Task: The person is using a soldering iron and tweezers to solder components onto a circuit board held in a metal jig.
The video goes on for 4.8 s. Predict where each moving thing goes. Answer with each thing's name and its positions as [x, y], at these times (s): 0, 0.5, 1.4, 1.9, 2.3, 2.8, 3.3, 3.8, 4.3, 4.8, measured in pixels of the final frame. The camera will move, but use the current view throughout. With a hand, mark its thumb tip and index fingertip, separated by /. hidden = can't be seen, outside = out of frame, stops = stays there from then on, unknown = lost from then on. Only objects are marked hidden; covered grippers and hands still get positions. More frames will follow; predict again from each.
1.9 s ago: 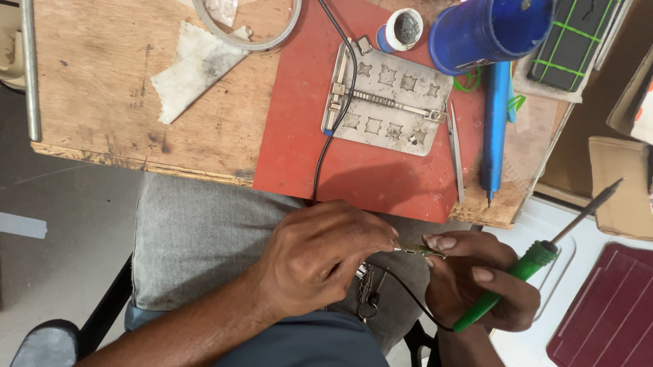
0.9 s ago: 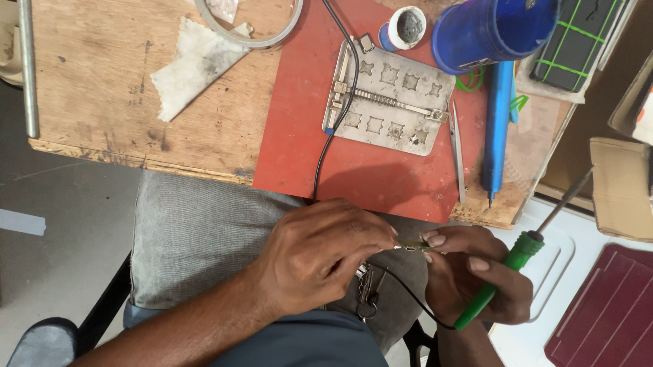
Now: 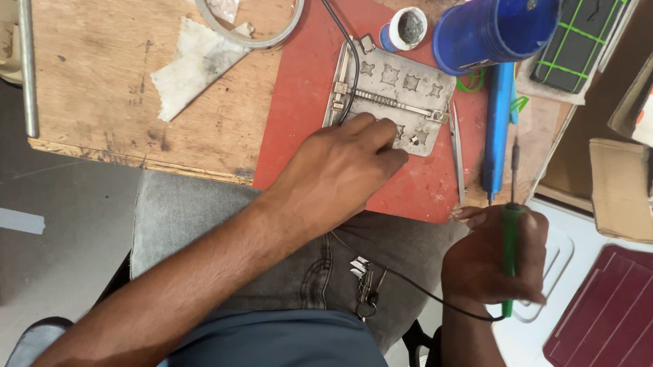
green-handled soldering iron: [511, 224] [501, 212] [474, 220] [506, 206] [487, 174] [500, 178] [518, 193] [494, 214] [476, 235] [513, 237]
small green circuit board: [380, 184] [379, 167] [369, 173] [357, 173] [355, 175] [365, 177] [378, 140] stops
metal tweezers: [458, 152] [458, 152] [458, 152] [458, 152] [453, 152] [461, 157] [466, 170] [451, 181] [386, 191] [353, 174]
left hand: [370, 171]/[381, 166] [378, 196]/[370, 163] [339, 222]/[341, 210] [338, 199]/[322, 203] [341, 198]/[325, 203] [356, 199]/[336, 192] [379, 163]/[354, 154] [388, 218]/[394, 194] [372, 206]/[393, 179] [355, 185]/[361, 172]
right hand: [540, 269]/[507, 216] [505, 232]/[519, 217] [478, 231]/[489, 218] [485, 221]/[500, 192] [451, 174]/[458, 169] [462, 177]/[471, 176] [471, 186]/[480, 191] [440, 201]/[461, 202] [433, 247]/[451, 232] [508, 288]/[521, 233]

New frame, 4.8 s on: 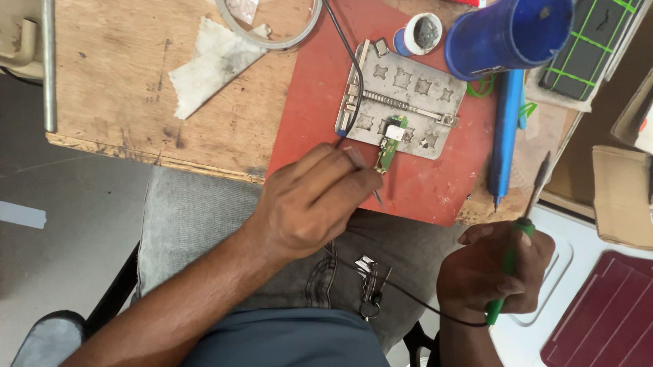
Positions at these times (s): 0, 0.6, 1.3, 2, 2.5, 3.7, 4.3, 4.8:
green-handled soldering iron: [518, 238] [477, 215] [467, 190] [465, 189] [465, 187] [461, 185] stops
metal tweezers: [363, 173] [336, 214] [337, 191] [336, 188] stops
left hand: [364, 184]/[372, 172] [376, 201]/[392, 164] [361, 180]/[369, 160] [362, 175]/[369, 153] [362, 177]/[366, 157] [362, 171]/[365, 149] stops
right hand: [512, 288]/[526, 234] [477, 227]/[494, 216] [463, 179]/[473, 184] [460, 180]/[469, 182] [462, 177]/[469, 182] [458, 172]/[464, 180] stops

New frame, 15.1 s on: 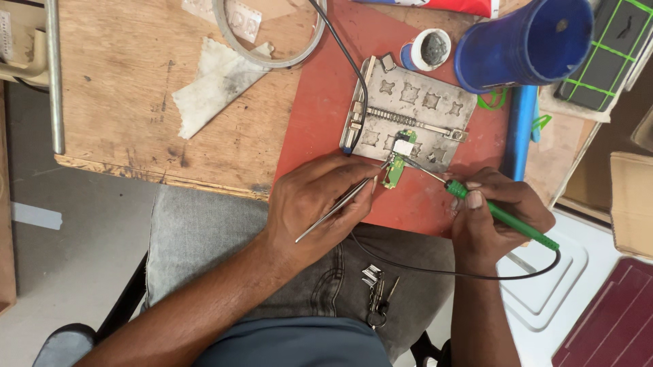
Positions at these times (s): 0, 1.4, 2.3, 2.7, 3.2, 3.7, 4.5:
green-handled soldering iron: [477, 201] [500, 201] [511, 198] [507, 195] [488, 206] [514, 208] [482, 223]
small green circuit board: [399, 158] [399, 158] [423, 161] [410, 166] [402, 179] [400, 156] [411, 174]
metal tweezers: [342, 202] [337, 219] [400, 181] [390, 177] [355, 135] [370, 154] [382, 159]
left hand: [370, 185]/[371, 167] [370, 196]/[371, 181] [402, 187]/[388, 178] [388, 181]/[385, 170] [390, 153]/[409, 137] [377, 170]/[364, 161] [400, 167]/[406, 148]
right hand: [476, 187]/[475, 195] [510, 202]/[504, 197] [520, 201]/[523, 197] [506, 203]/[514, 194] [488, 197]/[497, 200] [513, 201]/[526, 204] [480, 208]/[484, 210]

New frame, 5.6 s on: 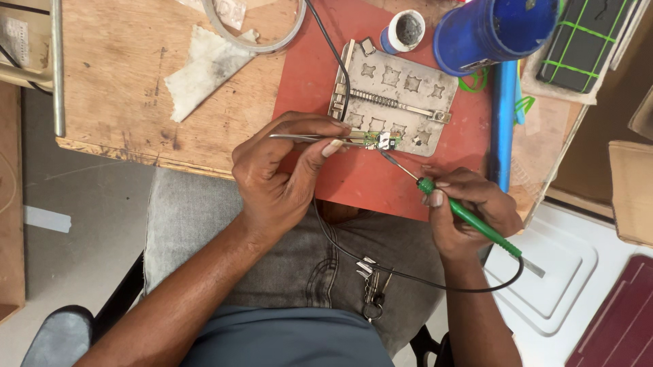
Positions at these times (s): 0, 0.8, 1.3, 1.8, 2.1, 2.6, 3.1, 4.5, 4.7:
green-handled soldering iron: [449, 202] [454, 208] [457, 205] [431, 223] [425, 221] [419, 215] stops
metal tweezers: [320, 140] [331, 148] [324, 146] [324, 146] [326, 148] [320, 141] [315, 136] [320, 134] [321, 133]
left hand: [334, 139]/[332, 138] [345, 152]/[342, 150] [340, 142]/[342, 136] [332, 144]/[338, 135] [335, 147]/[342, 135] [329, 140]/[334, 138] [324, 134]/[323, 147] [329, 131]/[327, 125] [331, 130]/[329, 126]
right hand: [439, 181]/[445, 187] [446, 188]/[454, 192] [450, 187]/[458, 189] [421, 199]/[439, 209] [415, 198]/[432, 208] [409, 193]/[427, 205] [409, 194]/[426, 205] [404, 190]/[421, 203] [403, 191]/[421, 202]

